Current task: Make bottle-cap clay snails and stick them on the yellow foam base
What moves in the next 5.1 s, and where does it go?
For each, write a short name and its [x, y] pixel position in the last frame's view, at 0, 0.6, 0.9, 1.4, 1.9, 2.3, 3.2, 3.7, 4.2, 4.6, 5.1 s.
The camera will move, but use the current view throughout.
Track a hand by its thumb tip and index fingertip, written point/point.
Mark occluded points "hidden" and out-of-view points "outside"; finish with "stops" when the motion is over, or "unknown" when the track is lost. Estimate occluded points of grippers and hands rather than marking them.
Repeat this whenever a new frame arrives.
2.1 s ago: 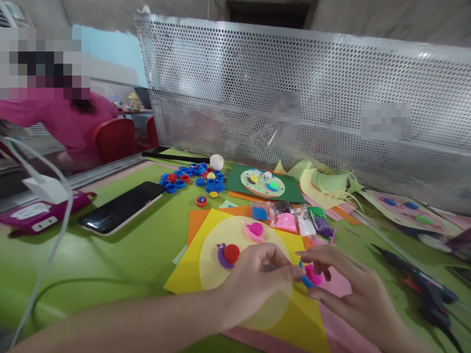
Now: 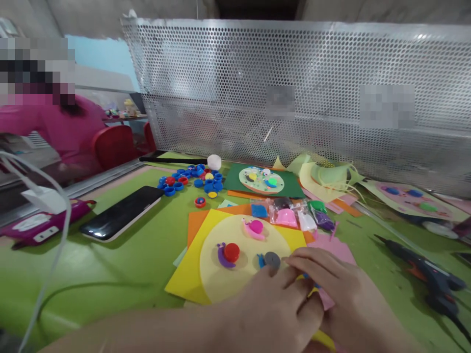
blue clay snail with magenta bottle-cap shell: [312, 285] [311, 270] [312, 275] [311, 270] [312, 261] [321, 259] [309, 288] [307, 281] [308, 279] [313, 275] [313, 274]
left hand: [330, 352]/[317, 297] [320, 318]/[321, 288] [318, 304]/[318, 298] [288, 235]/[292, 255] [282, 228]/[288, 250] [286, 228]/[289, 254] [293, 242]/[308, 257] [300, 245]/[308, 261] [293, 239]/[302, 251] [299, 259]/[289, 233] [300, 264]/[288, 226]
right hand: [316, 289]/[288, 264] [317, 275]/[298, 256] [309, 277]/[297, 262] [326, 277]/[308, 255] [318, 268]/[304, 254] [329, 263]/[312, 252] [317, 278]/[308, 276] [316, 276]/[305, 273] [316, 274]/[309, 271] [320, 271]/[312, 269] [325, 275]/[316, 269]

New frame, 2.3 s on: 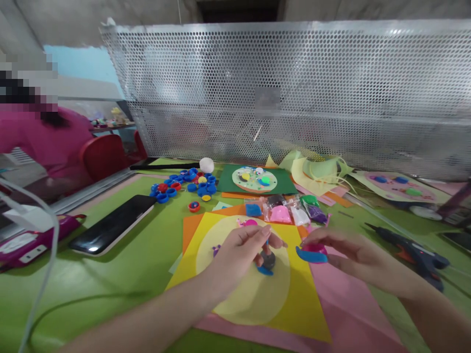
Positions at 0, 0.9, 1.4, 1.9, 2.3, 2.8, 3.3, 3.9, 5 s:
blue clay snail with magenta bottle-cap shell: [312, 252] [301, 281] [299, 275] [300, 273] [305, 269] [304, 267] [304, 267] [297, 274] [350, 206]
left hand: [276, 225]/[281, 250] [284, 238]/[299, 252] [289, 241]/[300, 255] [282, 235]/[293, 246] [290, 254]/[280, 230] [291, 260]/[278, 223] [290, 255]/[278, 221] [285, 248]/[277, 224] [316, 249]/[322, 247]
right hand: [319, 255]/[304, 246] [307, 271]/[300, 270] [306, 270]/[297, 268] [307, 267]/[301, 266] [310, 264]/[304, 262] [314, 267]/[307, 263] [310, 266]/[304, 262] [304, 273]/[299, 272] [361, 197]/[358, 216]

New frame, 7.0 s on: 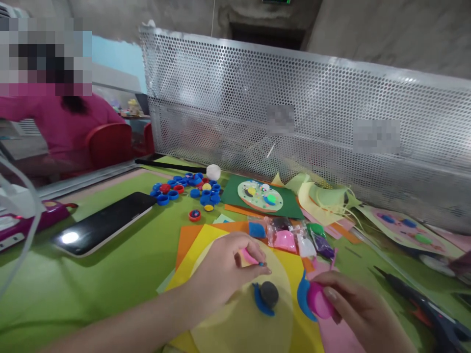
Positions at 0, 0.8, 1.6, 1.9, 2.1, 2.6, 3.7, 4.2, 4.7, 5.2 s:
blue clay snail with magenta bottle-cap shell: [315, 299] [312, 314] [310, 314] [310, 315] [310, 315] [308, 316] [305, 338] [304, 333] stops
tiny blue clay piece: [261, 264] [269, 269] [268, 269] [267, 269] [269, 273] [266, 286] hidden hidden [270, 289] hidden
left hand: [269, 268]/[261, 268] [275, 270]/[265, 278] [275, 276]/[269, 282] [273, 272]/[274, 279] [271, 272]/[275, 280] [276, 296]/[263, 291] [279, 277]/[286, 280] [278, 285]/[283, 281] [281, 301]/[271, 294] [274, 270]/[280, 277]
right hand: [320, 286]/[309, 291] [316, 299]/[307, 305] [312, 300]/[305, 306] [313, 304]/[306, 309] [312, 304]/[305, 309] [311, 302]/[302, 308] [304, 323]/[300, 329] [303, 321]/[298, 326] [301, 318]/[295, 322] [303, 320]/[296, 326]

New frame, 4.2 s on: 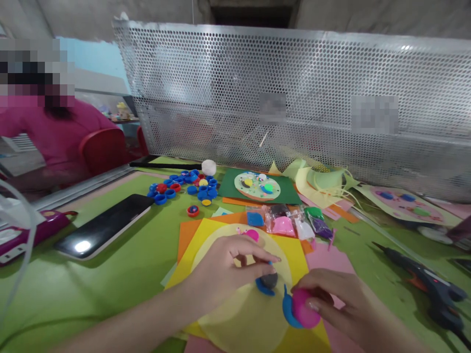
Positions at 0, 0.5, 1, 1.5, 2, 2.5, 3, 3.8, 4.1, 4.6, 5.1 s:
blue clay snail with magenta bottle-cap shell: [302, 308] [301, 308] [301, 308] [301, 308] [300, 307] [300, 307] [306, 345] [301, 342] stops
tiny blue clay piece: hidden [265, 271] hidden hidden hidden [273, 259] [273, 263] [291, 303] [293, 305] stops
left hand: [273, 267]/[278, 263] [276, 281]/[266, 276] [267, 253]/[275, 259] [273, 264]/[276, 272] [274, 263]/[275, 262] [272, 255]/[280, 261] [275, 256]/[281, 269] [297, 322]/[285, 262] [296, 315]/[283, 264] [301, 333]/[286, 274] [304, 338]/[291, 279]
right hand: [300, 297]/[295, 302] [298, 295]/[293, 299] [300, 296]/[294, 303] [300, 297]/[295, 303] [299, 295]/[294, 303] [299, 295]/[295, 303] [309, 326]/[295, 335] [299, 303]/[280, 295] [299, 308]/[282, 304] [295, 311]/[287, 314] [298, 304]/[299, 314]

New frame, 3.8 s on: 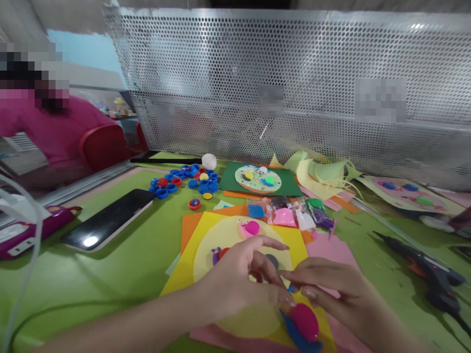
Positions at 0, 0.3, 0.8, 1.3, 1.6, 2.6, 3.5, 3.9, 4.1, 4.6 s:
left hand: [297, 305]/[285, 250] [296, 298]/[283, 252] [301, 315]/[287, 261] [304, 319]/[292, 266] [300, 314]/[291, 265] [286, 285]/[277, 236] [270, 245]/[266, 242] [273, 247]/[270, 245] [274, 253]/[266, 248] [270, 249]/[262, 245]
right hand: [299, 288]/[280, 280] [299, 292]/[282, 289] [295, 295]/[287, 298] [298, 289]/[299, 298] [297, 288]/[292, 289] [300, 259]/[285, 244] [300, 251]/[292, 245] [302, 247]/[293, 243] stops

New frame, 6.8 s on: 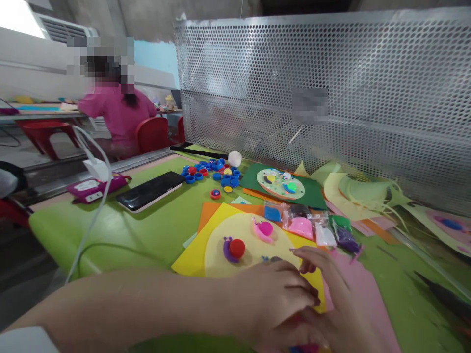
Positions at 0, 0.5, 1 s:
left hand: [326, 349]/[319, 313] [319, 342]/[317, 300] outside/[308, 313]
right hand: [308, 293]/[299, 258] [311, 287]/[302, 262] [319, 297]/[297, 259]

